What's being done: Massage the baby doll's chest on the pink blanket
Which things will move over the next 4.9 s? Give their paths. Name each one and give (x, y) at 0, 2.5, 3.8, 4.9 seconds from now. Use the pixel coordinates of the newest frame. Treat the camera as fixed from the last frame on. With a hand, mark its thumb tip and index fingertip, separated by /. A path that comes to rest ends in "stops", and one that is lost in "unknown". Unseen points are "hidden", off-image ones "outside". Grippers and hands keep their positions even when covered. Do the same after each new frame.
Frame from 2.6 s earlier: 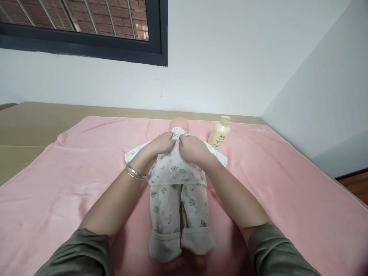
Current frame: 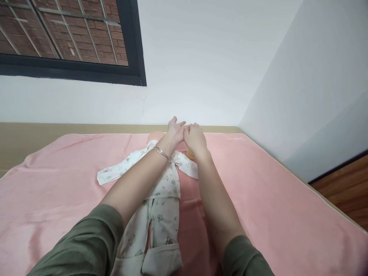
left hand: (177, 116)/(186, 122) (112, 132)/(152, 131) (127, 134)/(135, 137) (151, 148)/(150, 148)
right hand: (188, 128)/(186, 128) (115, 155)/(98, 132) (147, 153)/(153, 143) (156, 149)/(161, 144)

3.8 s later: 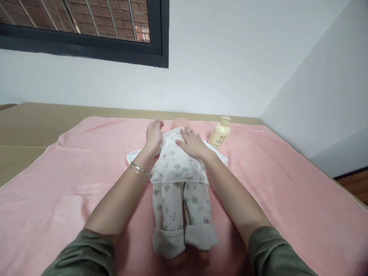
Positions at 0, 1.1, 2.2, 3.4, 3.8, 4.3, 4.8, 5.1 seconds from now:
left hand: (157, 119)/(164, 123) (177, 135)/(174, 135) (175, 133)/(173, 137) (179, 139)/(178, 139) (177, 135)/(172, 136) (178, 135)/(173, 138) (180, 139)/(174, 137) (175, 133)/(172, 138)
right hand: (175, 140)/(178, 131) (182, 136)/(185, 132) (178, 140)/(179, 137) (182, 137)/(187, 138) (181, 135)/(186, 139) (181, 136)/(186, 137) (182, 135)/(186, 138) (179, 142)/(182, 137)

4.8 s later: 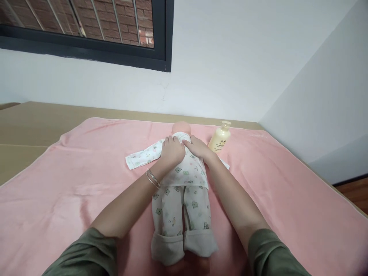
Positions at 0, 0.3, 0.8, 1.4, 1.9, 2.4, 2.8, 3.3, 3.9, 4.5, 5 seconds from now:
left hand: (180, 142)/(175, 140) (175, 136)/(173, 141) (177, 136)/(175, 143) (175, 137)/(175, 144) (176, 140)/(175, 144) (177, 138)/(173, 141) (176, 138)/(173, 142) (177, 139)/(173, 141) (176, 138)/(174, 141) (179, 146)/(177, 138) (177, 144)/(176, 140)
right hand: (182, 139)/(186, 141) (179, 145)/(182, 140) (179, 143)/(186, 139) (179, 144)/(188, 137) (180, 142)/(186, 138) (180, 138)/(187, 142) (179, 139)/(186, 141) (184, 136)/(188, 142) (186, 138)/(190, 138) (187, 137)/(188, 142) (189, 136)/(188, 142)

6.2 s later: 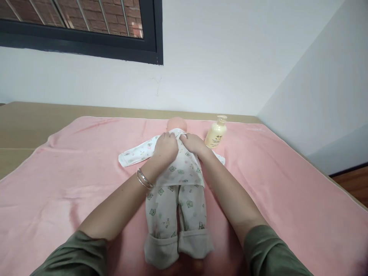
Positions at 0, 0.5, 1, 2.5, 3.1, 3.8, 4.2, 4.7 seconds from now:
left hand: (174, 139)/(172, 138) (168, 133)/(168, 139) (169, 134)/(168, 139) (137, 106)/(138, 100) (130, 101)/(126, 92) (178, 112)/(191, 119) (200, 103)/(205, 113) (198, 106)/(204, 115)
right hand: (180, 133)/(184, 140) (177, 135)/(179, 138) (177, 134)/(183, 136) (172, 137)/(172, 125) (169, 141)/(169, 128) (240, 111)/(240, 94) (223, 124)/(218, 114) (216, 124)/(219, 116)

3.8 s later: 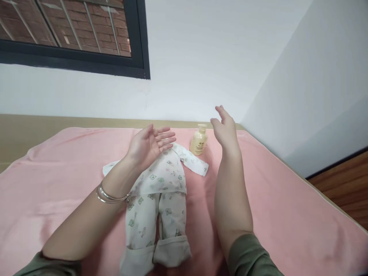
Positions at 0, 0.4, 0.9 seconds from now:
left hand: (155, 123)/(169, 128) (181, 114)/(188, 123) (179, 116)/(187, 124)
right hand: (214, 120)/(214, 106) (202, 132)/(199, 123) (197, 132)/(200, 125)

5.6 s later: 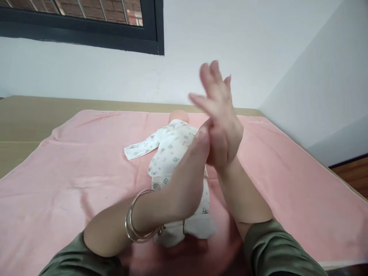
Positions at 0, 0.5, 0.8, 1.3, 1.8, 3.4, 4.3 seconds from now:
right hand: (202, 119)/(175, 97) (173, 132)/(167, 125) (176, 132)/(177, 123) (180, 130)/(187, 125) (179, 129)/(181, 121) (181, 126)/(185, 124) (181, 129)/(185, 131)

